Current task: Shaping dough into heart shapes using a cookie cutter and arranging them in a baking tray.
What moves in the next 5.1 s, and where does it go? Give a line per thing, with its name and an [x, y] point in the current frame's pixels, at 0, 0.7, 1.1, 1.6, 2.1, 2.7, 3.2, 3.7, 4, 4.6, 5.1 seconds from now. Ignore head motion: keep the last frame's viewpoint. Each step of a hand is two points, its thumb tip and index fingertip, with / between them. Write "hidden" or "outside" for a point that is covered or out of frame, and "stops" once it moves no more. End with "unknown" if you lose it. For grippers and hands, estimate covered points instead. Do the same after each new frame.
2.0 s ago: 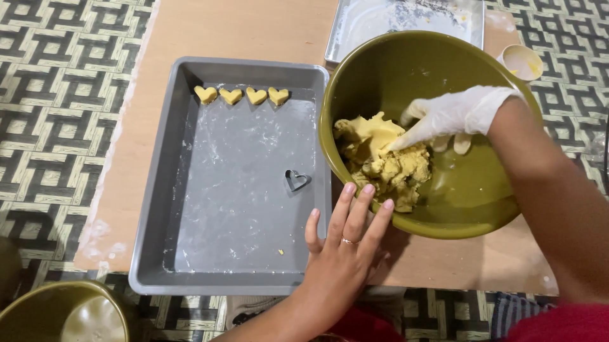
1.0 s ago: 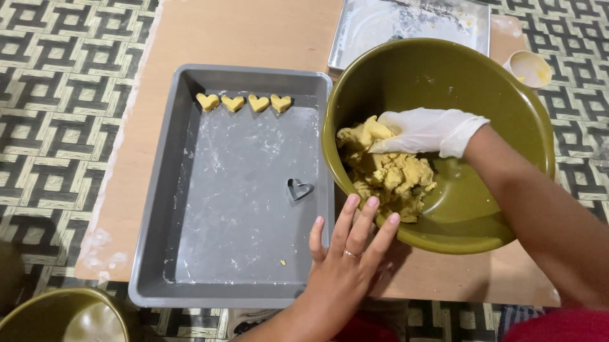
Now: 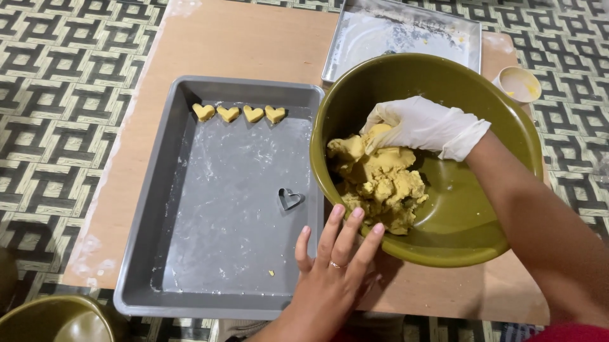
small piece of yellow dough: [379, 133] [380, 132] [377, 120] [380, 131] [385, 125] [386, 122] [383, 136] [395, 109] [405, 115] [390, 124] [395, 108]
right hand: [370, 146]/[366, 139] [383, 146]/[371, 128] [368, 136]/[369, 127] [377, 150]/[364, 132] [374, 132]/[367, 131] [384, 137]/[368, 121] [391, 151]/[376, 136] [372, 137]/[368, 114] [378, 84]/[377, 118] [370, 115]/[358, 115] [369, 112]/[372, 124]

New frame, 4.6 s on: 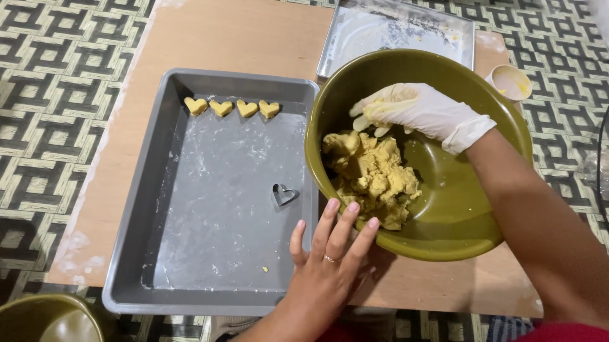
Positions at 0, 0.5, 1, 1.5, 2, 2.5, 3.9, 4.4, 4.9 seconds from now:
small piece of yellow dough: [385, 119] [391, 103] [364, 127] [369, 124] [367, 126] [379, 104] [402, 95] [408, 103] [539, 129]
left hand: [369, 254]/[375, 224] [371, 253]/[375, 223] [371, 252]/[375, 223] [363, 249]/[373, 223] [353, 248]/[373, 223] [366, 252]/[374, 223] [356, 248]/[375, 223] [358, 249]/[374, 223] [354, 258]/[366, 225]
right hand: [366, 109]/[353, 109] [364, 107]/[368, 118] [356, 139]/[353, 123] [359, 118]/[356, 130] [359, 138]/[357, 133] [355, 116]/[360, 108] [393, 62]/[389, 90] [386, 69]/[385, 87] [574, 108]/[526, 143]

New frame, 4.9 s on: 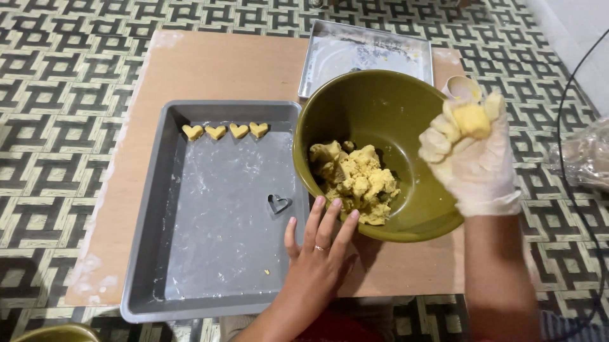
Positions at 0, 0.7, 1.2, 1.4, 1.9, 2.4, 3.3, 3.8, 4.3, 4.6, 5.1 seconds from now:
metal heart-shaped cookie cutter: [279, 204] [279, 204] [279, 204] [279, 204] [279, 204] [279, 204] [279, 204] [279, 204] [278, 202] [279, 202] [389, 135]
small piece of yellow dough: [471, 120] [458, 137] [428, 136] [422, 134] [409, 149] [404, 147] [413, 150] [410, 155] [405, 144] [398, 146] [417, 138]
left hand: [349, 247]/[355, 215] [346, 258]/[355, 214] [349, 264]/[355, 213] [350, 264]/[356, 214] [349, 263]/[354, 214] [348, 260]/[354, 213] [348, 261]/[353, 213] [321, 254]/[321, 197] [275, 218]/[268, 189] [275, 211]/[264, 194] [382, 149]/[371, 116]
right hand: [489, 102]/[466, 131] [487, 115]/[450, 140] [432, 135]/[427, 143] [424, 137]/[415, 133] [427, 133]/[401, 150] [407, 146]/[399, 129] [410, 148]/[405, 138] [426, 141]/[405, 136] [427, 141]/[409, 132] [425, 139]/[407, 135] [469, 129]/[418, 114]

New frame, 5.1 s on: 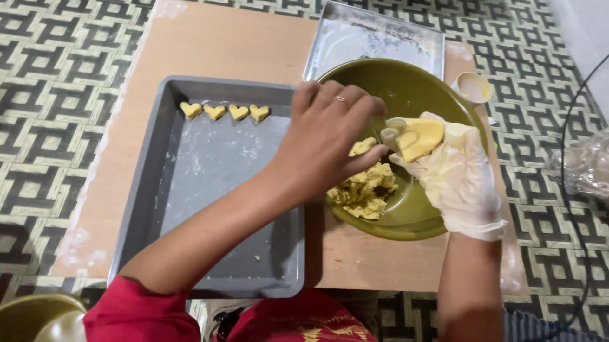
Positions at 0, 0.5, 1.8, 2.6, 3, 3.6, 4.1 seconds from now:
metal heart-shaped cookie cutter: [391, 133] [427, 136] [435, 134] [434, 128] [437, 134] [432, 141] [430, 142]
small piece of yellow dough: [420, 138] [433, 136] [439, 135] [441, 129] [439, 136] [434, 144] [431, 148]
left hand: [382, 147]/[374, 111] [420, 153]/[414, 119] [429, 143]/[420, 129] [430, 122]/[425, 126] [427, 120]/[431, 114] [424, 129]/[435, 117] [416, 150]/[429, 122]
right hand: [476, 133]/[424, 112] [491, 134]/[442, 109] [499, 132]/[442, 105] [498, 134]/[455, 100] [453, 132]/[446, 113] [455, 135]/[442, 121] [452, 137]/[447, 122]

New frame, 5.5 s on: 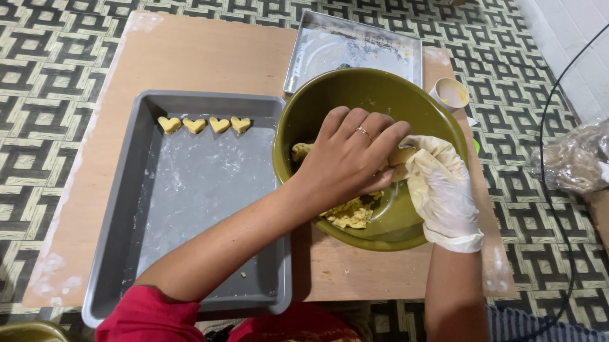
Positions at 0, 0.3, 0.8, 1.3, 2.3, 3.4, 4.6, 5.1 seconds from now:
metal heart-shaped cookie cutter: [402, 157] [398, 150] [381, 139] [240, 103] [258, 122] [264, 119] stops
small piece of yellow dough: [400, 160] [396, 151] [378, 141] [227, 108] [246, 123] [254, 119] stops
left hand: [397, 152]/[398, 129] [387, 155]/[394, 119] [381, 130]/[375, 108] [235, 123]/[214, 84] [249, 135]/[236, 99] [260, 129]/[245, 92] stops
right hand: [412, 153]/[412, 137] [419, 147]/[415, 143] [417, 155]/[430, 160] [377, 166]/[377, 157] [251, 127]/[256, 135] [253, 116]/[267, 118] [251, 115]/[264, 119] [254, 119]/[264, 123]

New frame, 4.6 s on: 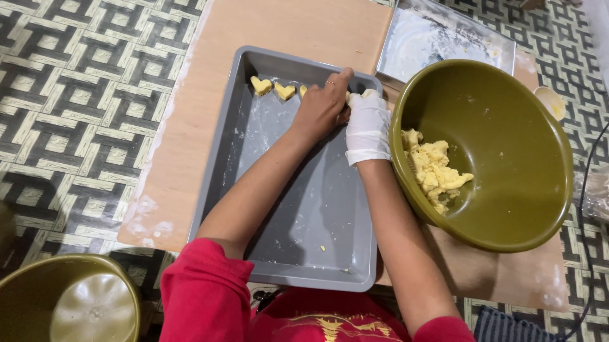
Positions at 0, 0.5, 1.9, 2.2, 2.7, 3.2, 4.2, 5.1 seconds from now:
metal heart-shaped cookie cutter: [348, 99] [348, 99] [349, 98] [349, 97] [344, 90] [300, 97] [303, 182] [303, 182]
left hand: [347, 106]/[350, 68] [346, 107]/[349, 68] [349, 106]/[349, 71] [351, 108]/[348, 71] [352, 96]/[345, 63] [306, 118]/[281, 68] [203, 57]/[197, 46] [210, 65]/[217, 45]
right hand: [350, 93]/[357, 99] [350, 98]/[355, 103] [356, 113]/[356, 110] [359, 108]/[361, 108] [355, 96]/[362, 90] [331, 178]/[318, 166] [282, 122]/[276, 112] [267, 93]/[274, 92]

